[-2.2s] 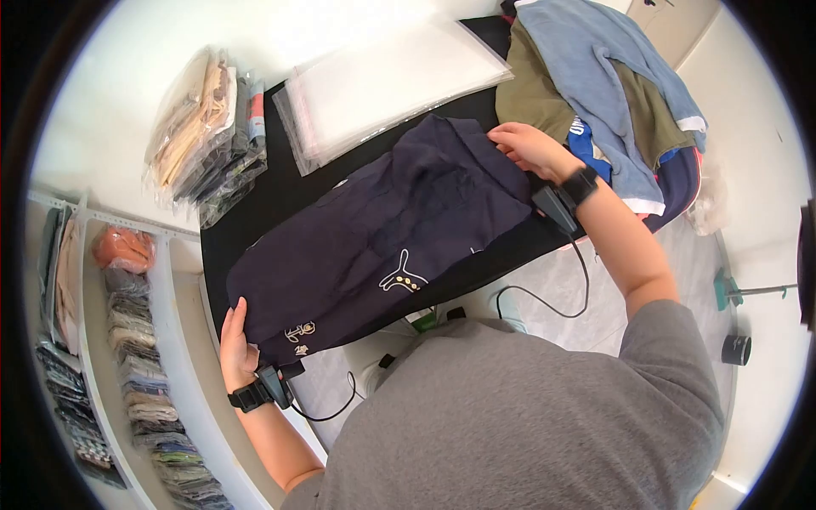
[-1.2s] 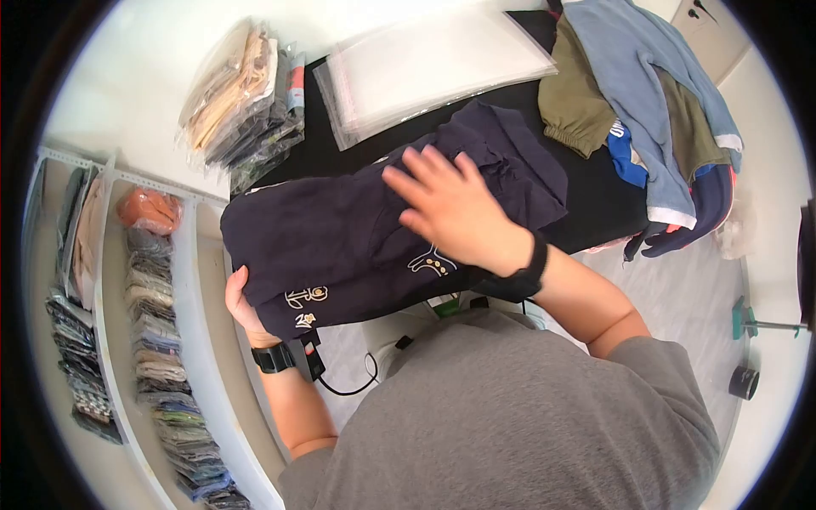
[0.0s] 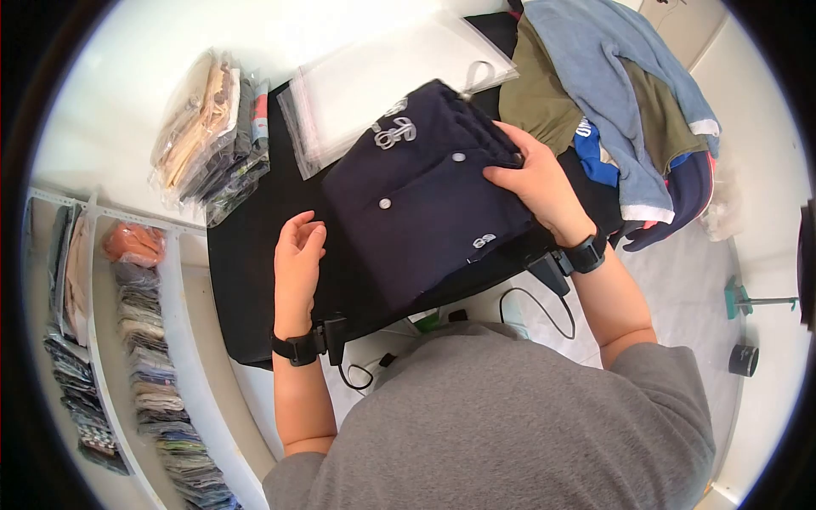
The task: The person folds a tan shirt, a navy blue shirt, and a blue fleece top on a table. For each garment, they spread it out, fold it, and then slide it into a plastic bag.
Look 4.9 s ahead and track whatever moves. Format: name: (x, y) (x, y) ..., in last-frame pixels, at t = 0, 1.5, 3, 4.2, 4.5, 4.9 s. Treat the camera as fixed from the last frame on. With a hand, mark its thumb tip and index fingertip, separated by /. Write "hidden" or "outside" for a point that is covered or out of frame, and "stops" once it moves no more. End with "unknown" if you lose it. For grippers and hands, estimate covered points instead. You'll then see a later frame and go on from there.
navy blue embroidered shirt: (427, 191) (394, 220) (384, 224) (348, 228) (351, 232) (355, 246)
left hand: (322, 225)/(317, 215) (366, 300)/(401, 277) (387, 307)/(394, 253) (303, 253)/(308, 249) (309, 252)/(312, 251) (323, 274)/(321, 267)
right hand: (486, 175)/(481, 127) (500, 187)/(480, 171) (449, 210)/(427, 208) (363, 176)/(346, 175) (364, 210)/(332, 198) (382, 216)/(355, 216)

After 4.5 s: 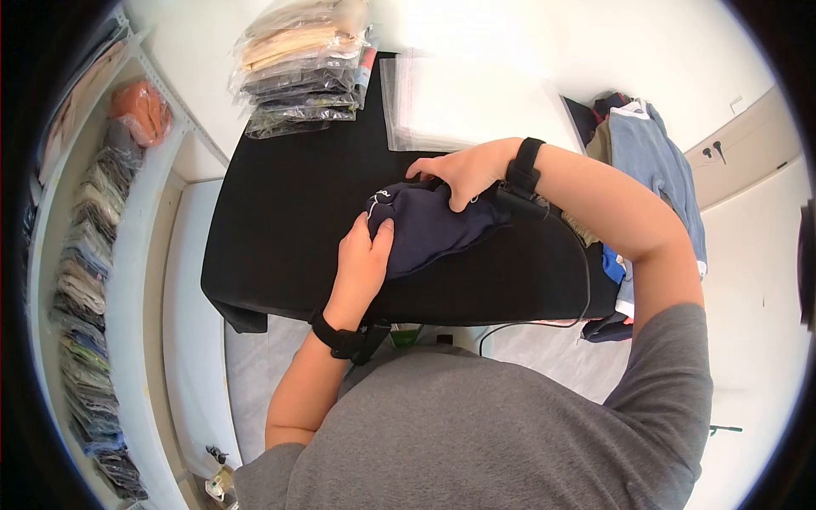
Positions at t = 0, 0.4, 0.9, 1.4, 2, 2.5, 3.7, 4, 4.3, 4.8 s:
navy blue embroidered shirt: (431, 223) (440, 238) (596, 261) hidden hidden (600, 286) (533, 282) (543, 265) (522, 210) (515, 202)
clear plastic bag: hidden hidden hidden (477, 154) (488, 195) (496, 211) (520, 200) (509, 198) (519, 195) (518, 203)
left hand: (388, 220)/(380, 221) (405, 249)/(397, 241) (408, 175)/(411, 154) (456, 219)/(451, 208) (462, 280)/(451, 236) (442, 290)/(452, 257) (476, 230)/(517, 195) (512, 248)/(543, 210) (520, 269)/(569, 241) (511, 270)/(546, 242)
right hand: (453, 211)/(419, 183) (469, 225)/(444, 212) (613, 263)/(603, 242) unknown

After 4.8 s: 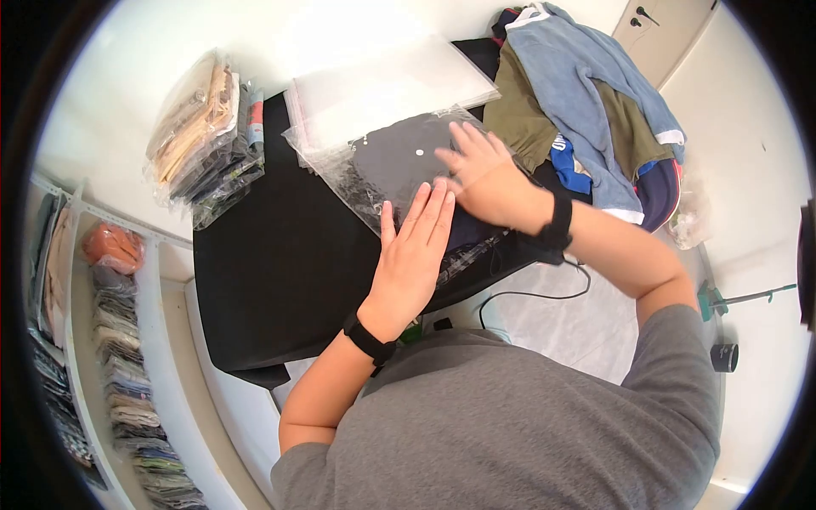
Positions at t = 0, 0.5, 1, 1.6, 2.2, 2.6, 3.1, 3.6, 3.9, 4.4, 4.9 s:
navy blue embroidered shirt: (414, 172) (421, 187) (420, 194) (409, 180) (409, 166) (429, 162) (430, 166) (439, 171) (438, 173) (437, 185) (439, 184)
clear plastic bag: (402, 176) (414, 187) (408, 195) (410, 193) (417, 182) (435, 183) (433, 185) (447, 190) (440, 192) (435, 194) (436, 199)
left hand: (429, 241)/(449, 197) (450, 297)/(469, 275) (437, 301)/(442, 275) (426, 305)/(427, 275) (426, 305)/(427, 280) (339, 189)/(338, 194) (346, 155)/(348, 171) (357, 163)/(356, 173) (354, 169)/(355, 179) (352, 164)/(355, 187) (386, 266)/(383, 285)
right hand: (446, 182)/(443, 144) (468, 180)/(481, 151) (449, 177)/(442, 185) (446, 174)/(436, 179) (432, 162)/(421, 162) (457, 175)/(445, 176) (479, 164)/(475, 156) (505, 162)/(491, 159) (496, 150)/(479, 151) (486, 171)/(472, 172) (480, 175)/(461, 178)

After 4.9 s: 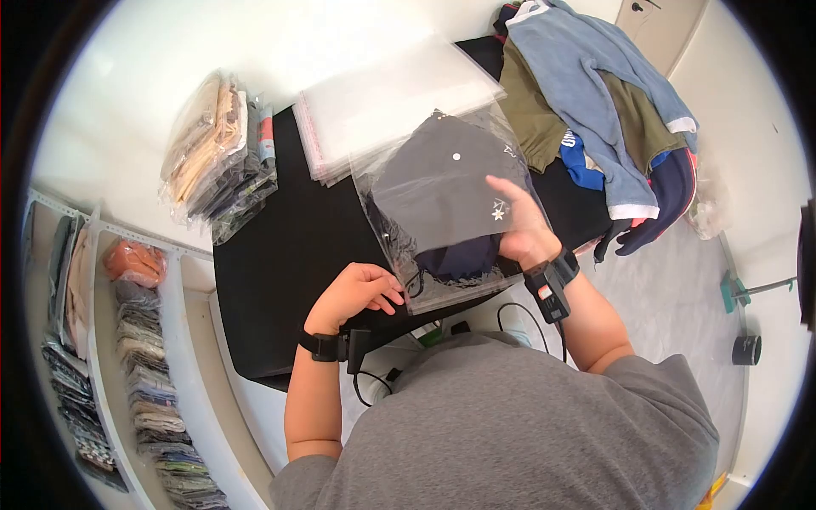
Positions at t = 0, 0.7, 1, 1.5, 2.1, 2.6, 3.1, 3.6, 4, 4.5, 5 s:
navy blue embroidered shirt: (446, 191) (433, 189) (434, 170) (410, 158) (407, 168) (416, 167) (422, 169) (421, 169) (410, 166) (399, 168) (393, 224)
clear plastic bag: (444, 207) (442, 206) (451, 202) (433, 186) (417, 187) (419, 187) (418, 187) (412, 188) (408, 182) (404, 191) (410, 221)
left hand: (398, 275)/(396, 293) (390, 277)/(381, 292) (432, 296)/(419, 307) (424, 293)/(415, 303) (417, 286)/(412, 298) (418, 289)/(412, 298) (416, 292)/(414, 296) (413, 291)/(403, 304) (408, 290)/(399, 299) (389, 292)/(384, 303) (314, 251)/(335, 276)
right hand: (486, 180)/(468, 183) (458, 201)/(446, 202) (458, 181)/(443, 182) (412, 161)/(405, 162) (406, 165)/(422, 169) (368, 182)/(365, 159) (370, 163)/(370, 132) (334, 163)/(335, 138) (379, 226)/(362, 188) (375, 234)/(347, 196) (487, 180)/(492, 174)

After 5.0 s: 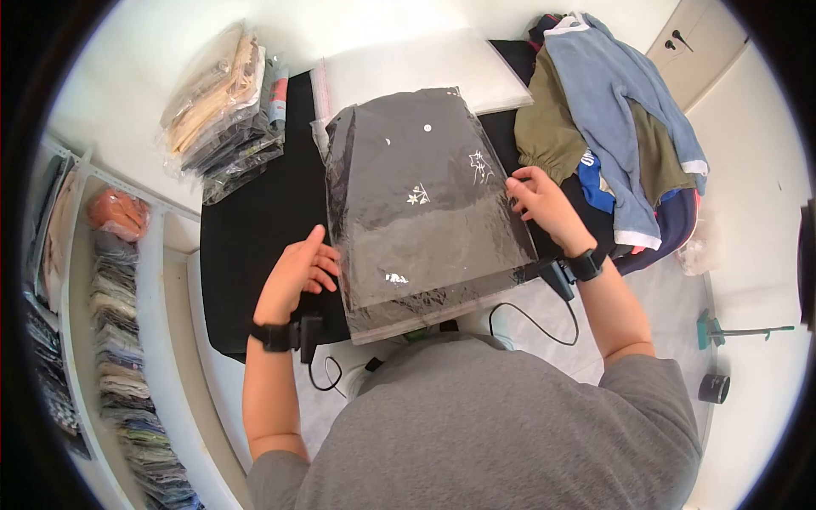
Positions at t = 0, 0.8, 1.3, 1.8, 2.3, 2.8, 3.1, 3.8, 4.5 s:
clear plastic bag: (425, 210) (424, 228) (408, 212) (408, 209) (404, 211) (394, 209) (395, 203) (395, 196) (391, 185)
left hand: (318, 227)/(335, 256) (345, 298)/(358, 273) (315, 265)/(328, 287) (313, 245)/(320, 276) (303, 251)/(304, 267) (390, 255)/(394, 200) (390, 252)/(393, 201) (379, 239)/(387, 189) (371, 223)/(382, 182)
right hand: (509, 183)/(513, 178) (522, 244)/(507, 231) (515, 221)/(516, 239) (506, 206)/(506, 228) (421, 244)/(415, 204) (438, 228)/(418, 193) (438, 230)/(417, 194) (449, 208)/(421, 177) unknown

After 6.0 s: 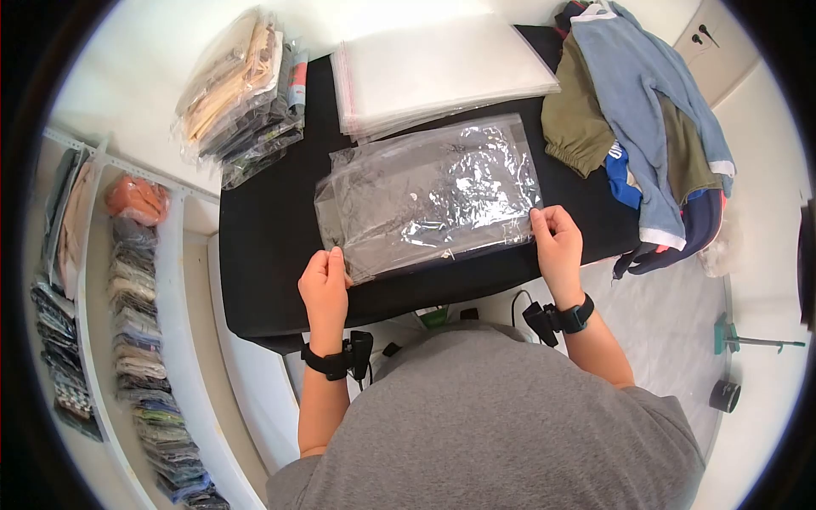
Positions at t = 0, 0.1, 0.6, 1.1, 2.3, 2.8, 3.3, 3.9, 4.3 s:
navy blue embroidered shirt: (431, 201) (431, 201) (431, 201) (431, 201) (433, 204) (435, 192) (411, 212) (414, 223) (412, 223)
clear plastic bag: (431, 198) (432, 203) (432, 205) (423, 202) (434, 202) (435, 192) (410, 215) (413, 226) (412, 226)
left hand: (334, 247)/(339, 271) (338, 246)/(340, 270) (336, 243)/(331, 249) (412, 243)/(420, 186) (373, 288)/(376, 239) (346, 235)/(350, 232) (294, 172)/(306, 196) (322, 222)/(323, 234) (320, 214)/(323, 229)
right hand: (532, 214)/(538, 224) (530, 223)/(539, 228) (461, 232)/(455, 197) (474, 231)/(452, 193) (507, 213)/(488, 186) (531, 201)/(502, 183) (482, 144)/(480, 161) (485, 179)/(490, 181) (484, 191)/(492, 186)

